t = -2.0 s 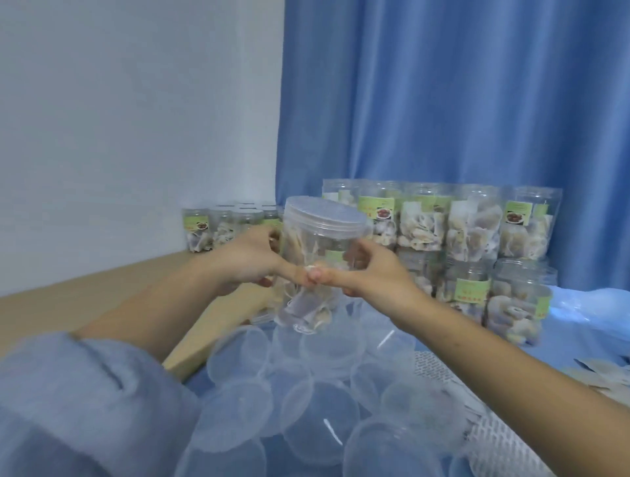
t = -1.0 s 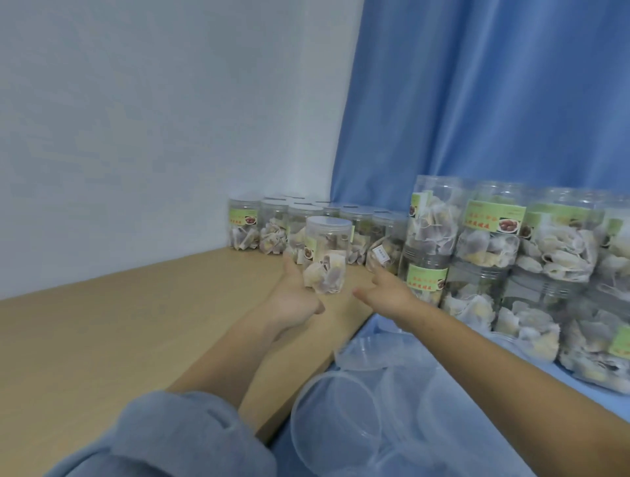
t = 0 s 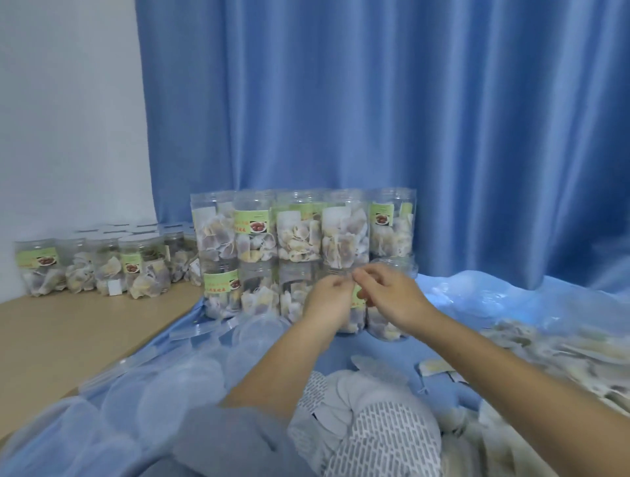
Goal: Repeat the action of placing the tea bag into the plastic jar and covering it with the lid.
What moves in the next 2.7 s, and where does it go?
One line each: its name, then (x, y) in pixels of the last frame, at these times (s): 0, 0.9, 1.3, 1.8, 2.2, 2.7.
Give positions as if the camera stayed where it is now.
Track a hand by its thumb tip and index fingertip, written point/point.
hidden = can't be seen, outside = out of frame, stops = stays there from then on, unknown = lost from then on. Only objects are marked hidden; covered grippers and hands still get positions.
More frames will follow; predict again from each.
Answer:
clear plastic jar of tea bags with green label: (391, 300) (387, 302) (327, 317) stops
white tea bag: hidden hidden (457, 349) (462, 355) (375, 296) (326, 323)
left hand: (349, 276)/(359, 284) (344, 328)/(345, 323) (327, 309)/(308, 313) (331, 327)/(303, 323) (317, 334)/(305, 339) (328, 333)/(310, 335)
right hand: (351, 270)/(348, 275) (384, 299)/(393, 287) (333, 307)/(347, 277) (421, 364)/(410, 352) (366, 292)/(379, 281) (340, 314)/(345, 304)

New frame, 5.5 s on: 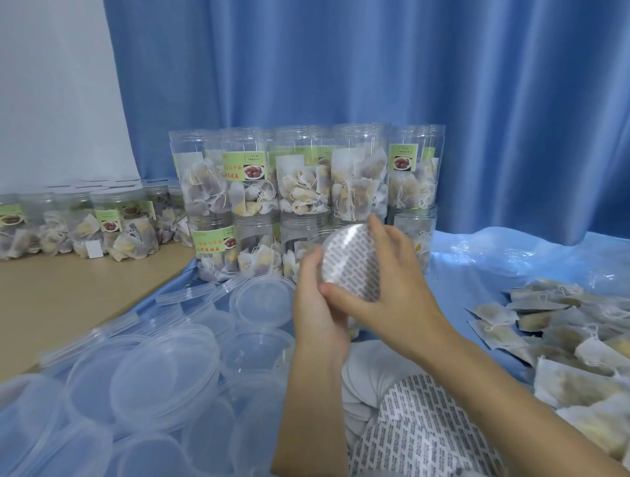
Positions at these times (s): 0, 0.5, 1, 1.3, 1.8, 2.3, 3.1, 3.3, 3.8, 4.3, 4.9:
clear plastic jar of tea bags with green label: hidden (344, 290) (349, 286) (352, 256) (320, 269) (324, 267) (325, 222) (271, 207) (59, 266) (88, 278) (161, 225)
clear round plastic lid: (350, 262) (342, 227) (347, 242) (382, 223) (373, 248) (382, 256) (339, 181) (281, 163) (50, 206) (78, 229) (155, 194)
round printed seal liner: (351, 262) (347, 249) (344, 239) (384, 222) hidden hidden (341, 179) (282, 162) (48, 202) (76, 225) (154, 190)
right hand: (320, 289)/(365, 209) (310, 236)/(323, 202) (312, 267)/(328, 213) (346, 248)/(371, 182) (354, 252)/(369, 212) (368, 239)/(369, 203) (302, 200)/(346, 127) (199, 184)/(267, 99) outside/(8, 213) outside/(75, 233) (119, 248)/(132, 234)

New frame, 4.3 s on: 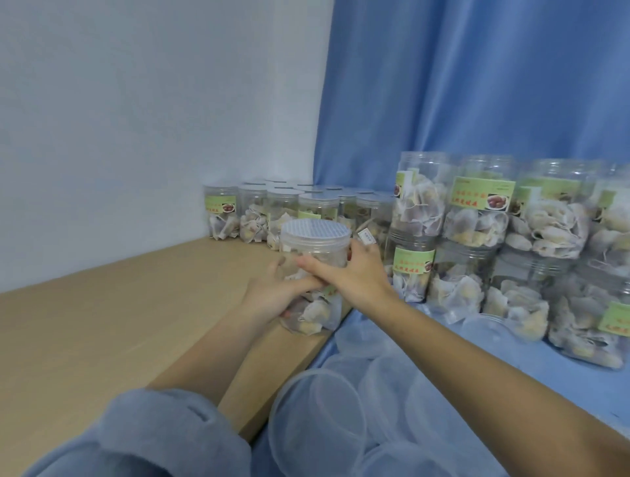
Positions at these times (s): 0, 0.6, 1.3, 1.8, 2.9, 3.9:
clear plastic jar of tea bags with green label: (313, 277) (356, 235) stops
clear plastic jar of tea bags with green label: (610, 218) (610, 218) (610, 218) outside outside outside
clear round plastic lid: (315, 232) (359, 206) stops
round printed seal liner: (315, 229) (359, 203) (359, 203) (359, 203) hidden hidden
left hand: (337, 283)/(302, 260) (359, 280)/(351, 247) outside outside/(596, 235) outside/(602, 334) outside
right hand: (297, 258)/(331, 239) (359, 258)/(360, 246) outside/(626, 225) outside outside outside

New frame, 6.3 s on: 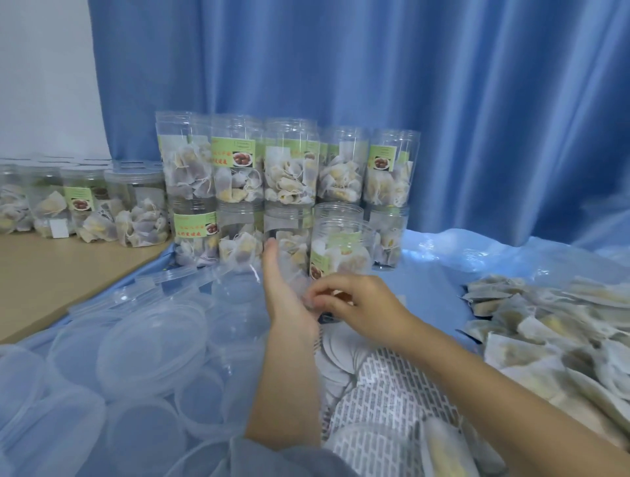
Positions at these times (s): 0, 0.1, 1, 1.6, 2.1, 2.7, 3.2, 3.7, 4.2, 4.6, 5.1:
clear plastic jar of tea bags with green label: (341, 262) (341, 262) (341, 262) (341, 262) (341, 262) (341, 262) (336, 268) (365, 268) (324, 259) (314, 260) (328, 256)
clear round plastic lid: hidden (292, 277) (308, 264) (329, 251) (354, 242) (379, 233) (337, 224) (390, 248) (388, 248) (372, 254) (402, 253)
round printed seal liner: (404, 388) (404, 388) (404, 383) (348, 231) (356, 243) (381, 233) (388, 240) (393, 246) (392, 247) (375, 252) hidden
right hand: (313, 300)/(301, 295) (326, 295)/(310, 283) (381, 369)/(379, 352) (368, 245)/(366, 231) (351, 251)/(362, 257) (351, 258)/(386, 191) (313, 239)/(316, 209) (358, 276)/(376, 214) (366, 289)/(371, 212) (371, 296)/(378, 197) (374, 257)/(391, 207)

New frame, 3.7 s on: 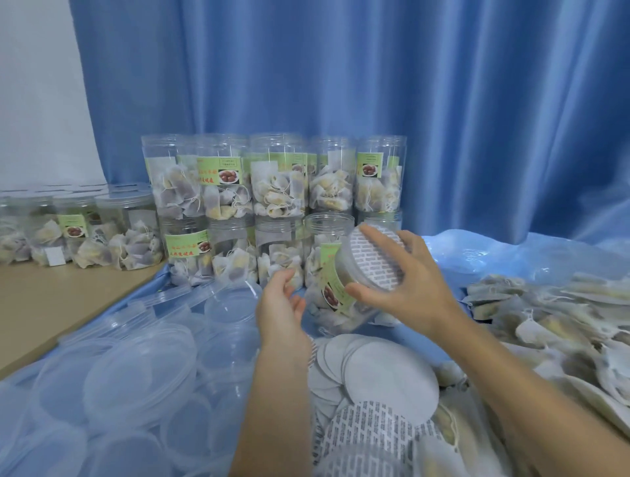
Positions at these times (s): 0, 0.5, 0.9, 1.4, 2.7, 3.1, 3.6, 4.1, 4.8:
clear plastic jar of tea bags with green label: (352, 280) (313, 272) (306, 273) (319, 268) (211, 218) (33, 304) outside stops
clear round plastic lid: (372, 260) (369, 261) (358, 266) (384, 264) (144, 143) outside outside outside hidden
round printed seal liner: (376, 258) (371, 259) (361, 264) hidden (143, 136) outside outside outside hidden
left hand: (292, 268)/(292, 276) (280, 263)/(295, 263) (279, 262)/(288, 264) (291, 259)/(301, 261) (196, 225)/(125, 150) outside outside outside (308, 240)/(316, 230)
right hand: (345, 289)/(359, 224) (351, 304)/(352, 223) (353, 312)/(358, 208) (355, 270)/(374, 216) (118, 200)/(188, 139) outside outside outside (313, 231)/(321, 214)

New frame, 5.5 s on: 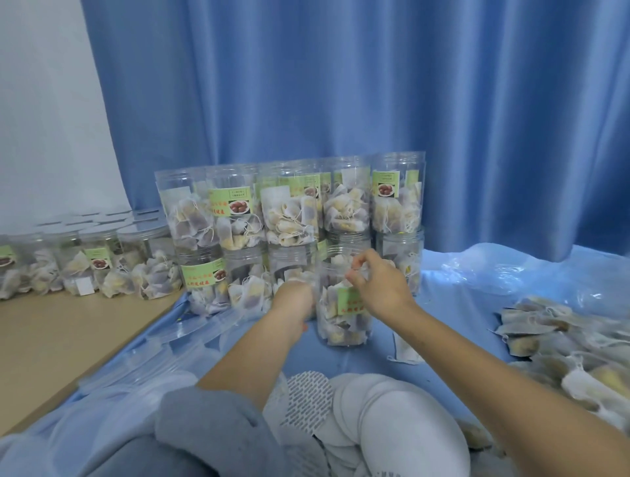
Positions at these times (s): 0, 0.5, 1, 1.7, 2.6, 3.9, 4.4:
clear plastic jar of tea bags with green label: (344, 297) (331, 310) (332, 308) (340, 308) (336, 302) (363, 292) (363, 292)
white tea bag: (407, 349) hidden hidden (356, 241) (328, 306) stops
left hand: (310, 298)/(316, 291) (329, 334)/(301, 296) (338, 349)/(307, 302) (330, 340)/(303, 309) (338, 345)/(342, 348) unknown
right hand: (349, 267)/(353, 267) (346, 302)/(359, 253) (388, 323)/(376, 301) (359, 246)/(367, 244) (397, 469)/(383, 383) unknown

